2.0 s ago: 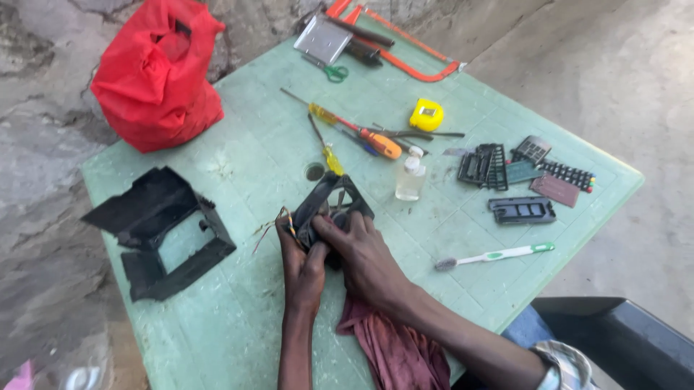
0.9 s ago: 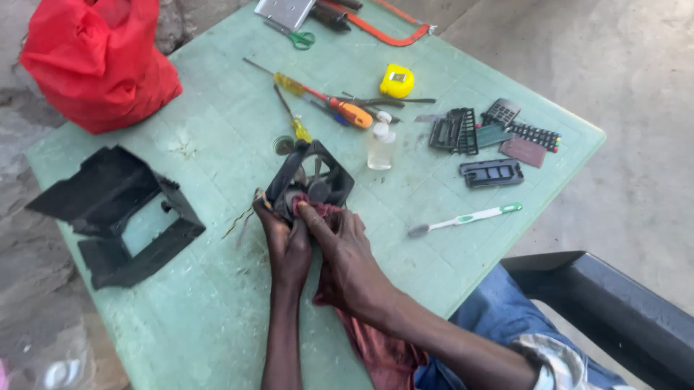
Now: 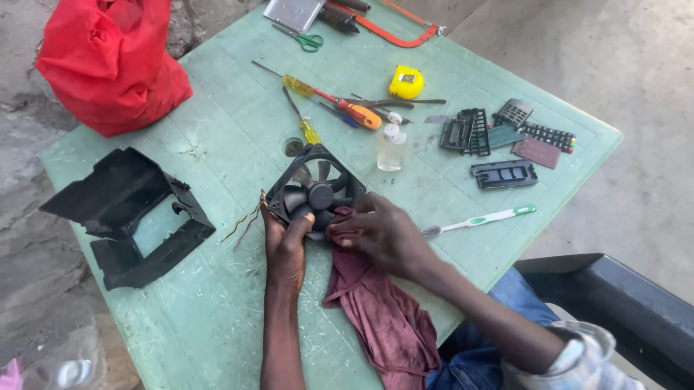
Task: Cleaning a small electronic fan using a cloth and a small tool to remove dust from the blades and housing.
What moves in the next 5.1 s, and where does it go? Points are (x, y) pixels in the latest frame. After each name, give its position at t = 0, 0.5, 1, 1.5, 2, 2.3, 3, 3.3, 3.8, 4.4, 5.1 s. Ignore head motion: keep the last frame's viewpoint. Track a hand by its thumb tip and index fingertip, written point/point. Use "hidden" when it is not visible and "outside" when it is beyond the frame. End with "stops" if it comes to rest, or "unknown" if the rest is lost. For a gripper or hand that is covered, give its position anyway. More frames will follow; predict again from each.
maroon cloth: (377, 307) (381, 320) (381, 320) (381, 316) (381, 318) (381, 310) (380, 312) (383, 308) (385, 294) (376, 311) (382, 338)
left hand: (309, 211)/(284, 188) (304, 219)/(280, 183) (309, 216)/(292, 192) (308, 215)/(291, 185) (310, 217)/(292, 184) (311, 226)/(293, 186) (316, 222)/(293, 197) (320, 230)/(290, 194) (299, 210)/(286, 197) (299, 216)/(289, 192) (299, 219)/(289, 197)
right hand: (343, 239)/(332, 226) (299, 204)/(290, 195) (305, 225)/(288, 203) (308, 220)/(290, 199) (307, 220)/(295, 203) (326, 235)/(295, 213) (319, 236)/(308, 227) (360, 262)/(351, 260) (410, 195)/(394, 204) (330, 230)/(300, 202) (312, 225)/(309, 194)

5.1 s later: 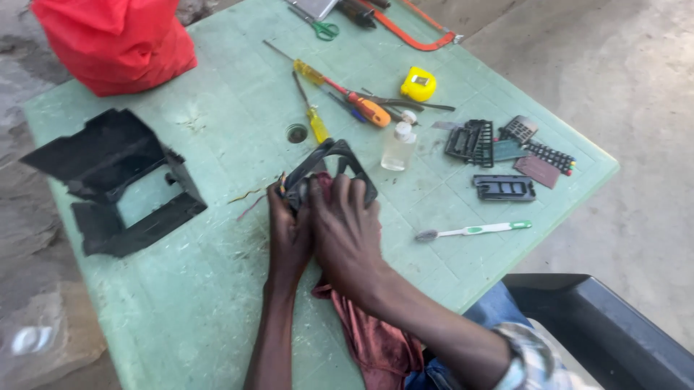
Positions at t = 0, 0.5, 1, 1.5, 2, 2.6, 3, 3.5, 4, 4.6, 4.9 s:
black computer fan: (329, 184) (335, 189) (328, 195) (324, 201) (323, 196) (325, 189) (331, 187) (337, 190) (337, 191) (324, 200) (328, 203)
maroon cloth: (374, 334) (368, 304) (368, 305) (368, 305) (365, 302) (369, 312) (370, 318) (371, 328) (369, 309) (360, 296) (361, 298)
left hand: (303, 204)/(295, 181) (316, 200)/(311, 182) (315, 197)/(312, 188) (310, 192)/(309, 181) (318, 201)/(311, 178) (304, 201)/(303, 184) (308, 207)/(307, 183) (321, 209)/(314, 192) (321, 202)/(314, 192) (302, 207)/(305, 188) (307, 203)/(306, 183)
right hand: (316, 213)/(316, 181) (356, 217)/(336, 198) (323, 180)/(322, 174) (320, 183)/(318, 177) (308, 197)/(310, 187) (341, 217)/(313, 191) (340, 229)/(310, 200) (335, 230)/(331, 203) (339, 216)/(323, 187) (347, 215)/(312, 201) (346, 211)/(297, 201)

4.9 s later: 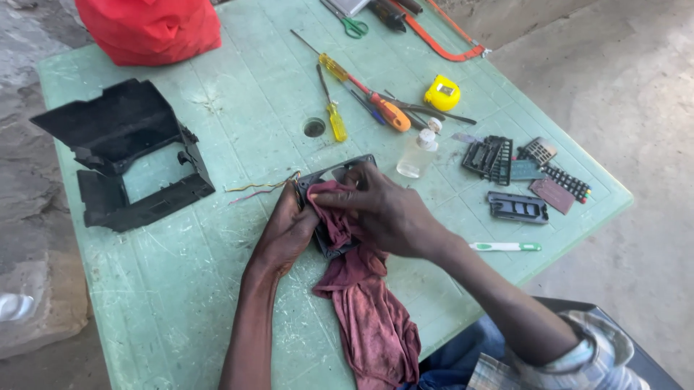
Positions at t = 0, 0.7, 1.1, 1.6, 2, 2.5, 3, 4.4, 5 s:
black computer fan: (338, 200) (337, 202) (338, 203) (338, 198) (333, 207) (330, 206) (352, 207) (346, 208) (344, 202)
maroon cloth: (365, 301) (365, 303) (366, 303) (366, 296) (362, 304) (360, 308) (365, 304) (374, 299) (371, 327)
left hand: (318, 198)/(318, 177) (327, 200)/(323, 183) (317, 217)/(323, 186) (337, 212)/(336, 180) (341, 211)/(339, 184) (337, 216)/(331, 191) (326, 188)/(338, 178) (321, 195)/(320, 186) (329, 201)/(324, 190)
right hand: (359, 210)/(311, 194) (354, 208)/(322, 199) (358, 221)/(315, 204) (338, 192)/(340, 183) (328, 192)/(341, 182) (318, 201)/(329, 187) (381, 217)/(392, 209) (399, 198)/(391, 203) (346, 231)/(340, 200)

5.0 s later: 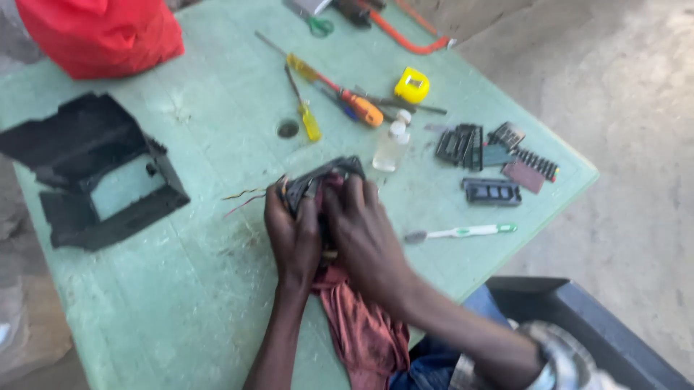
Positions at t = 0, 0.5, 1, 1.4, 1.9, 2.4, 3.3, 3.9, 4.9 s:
black computer fan: (323, 199) (323, 216) (324, 214) (322, 222) (320, 224) (321, 224) (323, 215) (315, 194) (301, 192)
maroon cloth: (360, 320) (357, 309) (356, 302) (355, 310) (354, 308) (354, 309) (360, 302) (363, 317) (364, 317)
left hand: (309, 200)/(303, 189) (305, 204)/(305, 193) (298, 196)/(284, 175) (299, 201)/(299, 196) (297, 201)/(299, 196) (299, 200)/(293, 179) (303, 207)/(310, 186) (306, 209)/(287, 186) (290, 206)/(277, 196)
right hand: (328, 227)/(319, 197) (333, 215)/(329, 206) (362, 209)/(360, 201) (321, 192)/(316, 192) (308, 187)/(308, 183) (306, 184)/(303, 180) (348, 199)/(336, 183) (337, 216)/(320, 208) (307, 201)/(298, 194)

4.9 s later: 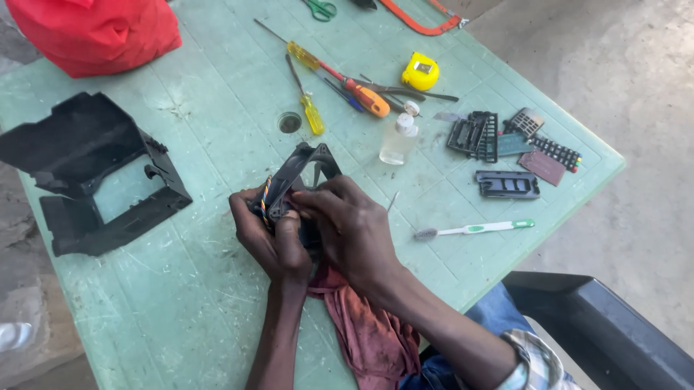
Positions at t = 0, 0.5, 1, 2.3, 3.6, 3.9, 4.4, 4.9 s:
black computer fan: (300, 195) (296, 199) (300, 198) (303, 196) (323, 198) (316, 195) (299, 200) (294, 201)
maroon cloth: (369, 328) (368, 324) (368, 326) (368, 353) (374, 365) (367, 364) (372, 319) (368, 336)
left hand: (289, 211)/(275, 199) (273, 209)/(257, 198) (273, 217)/(263, 201) (262, 195)/(266, 204) (302, 207)/(291, 199) (302, 202)/(289, 197) (265, 207)/(270, 200) (252, 198)/(262, 194)
right hand: (307, 205)/(297, 198) (306, 209)/(300, 199) (316, 231)/(310, 231) (303, 260)/(285, 202) (331, 271)/(317, 207) (311, 282)/(305, 200) (352, 201)/(336, 186) (309, 211)/(301, 196)

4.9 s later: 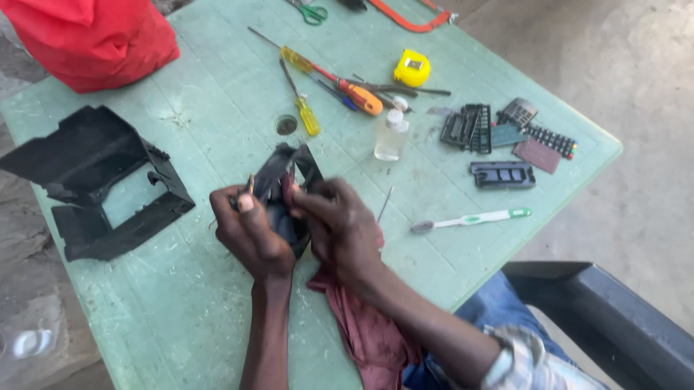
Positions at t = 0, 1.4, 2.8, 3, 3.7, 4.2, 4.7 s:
black computer fan: (285, 197) (264, 209) (290, 224) (286, 228) (294, 219) (283, 228) (282, 231)
white and green toothbrush: (472, 220) (472, 220) (326, 223) (319, 219) (332, 212) (431, 153) (364, 187)
left hand: (243, 196)/(254, 193) (192, 193)/(226, 181) (240, 191)/(257, 182) (239, 194)/(256, 182) (266, 188)/(271, 185) (250, 198)/(263, 185) (227, 188)/(221, 188)
right hand: (301, 207)/(293, 193) (386, 288)/(353, 276) (321, 220)/(328, 232) (321, 203)/(318, 214) (344, 204)/(335, 215) (455, 145)/(442, 145) (364, 217)/(361, 203)

